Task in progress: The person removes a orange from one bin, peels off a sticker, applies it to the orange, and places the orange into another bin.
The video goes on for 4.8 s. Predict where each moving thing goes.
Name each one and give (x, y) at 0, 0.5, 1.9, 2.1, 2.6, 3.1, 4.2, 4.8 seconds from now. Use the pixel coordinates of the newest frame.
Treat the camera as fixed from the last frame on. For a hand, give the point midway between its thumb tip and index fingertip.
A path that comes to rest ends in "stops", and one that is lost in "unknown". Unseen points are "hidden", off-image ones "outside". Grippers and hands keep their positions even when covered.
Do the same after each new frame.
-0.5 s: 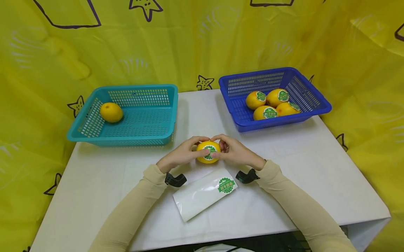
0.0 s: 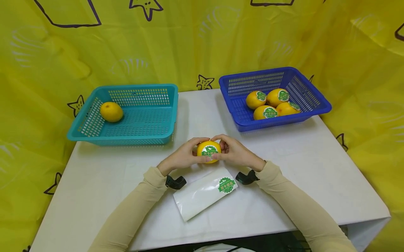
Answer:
orange: (209, 152) (210, 152) (235, 104) (242, 91) (243, 93) (241, 100) stops
round green sticker: (210, 152) (212, 153) (237, 99) (245, 85) (248, 88) hidden (246, 100) (245, 99)
left hand: (213, 149) (212, 150) (236, 101) (243, 89) (248, 93) (244, 100) (246, 102) (241, 86)
right hand: (215, 150) (220, 148) (331, 103) stops

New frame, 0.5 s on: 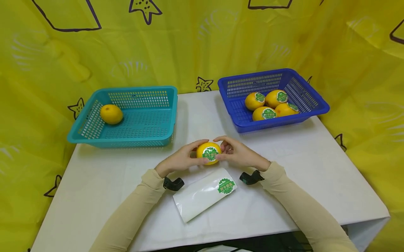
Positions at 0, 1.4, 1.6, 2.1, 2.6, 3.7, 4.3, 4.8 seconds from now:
orange: (209, 153) (233, 106) (240, 92) (241, 94) (239, 102) stops
round green sticker: (211, 154) (236, 101) (244, 86) (247, 90) hidden (245, 101) stops
left hand: (212, 151) (234, 102) (242, 90) (247, 94) (243, 101) (245, 103) (239, 87) (203, 106)
right hand: (220, 149) (329, 104) (326, 104) (325, 105) (326, 105) (326, 105) (326, 105) (331, 104)

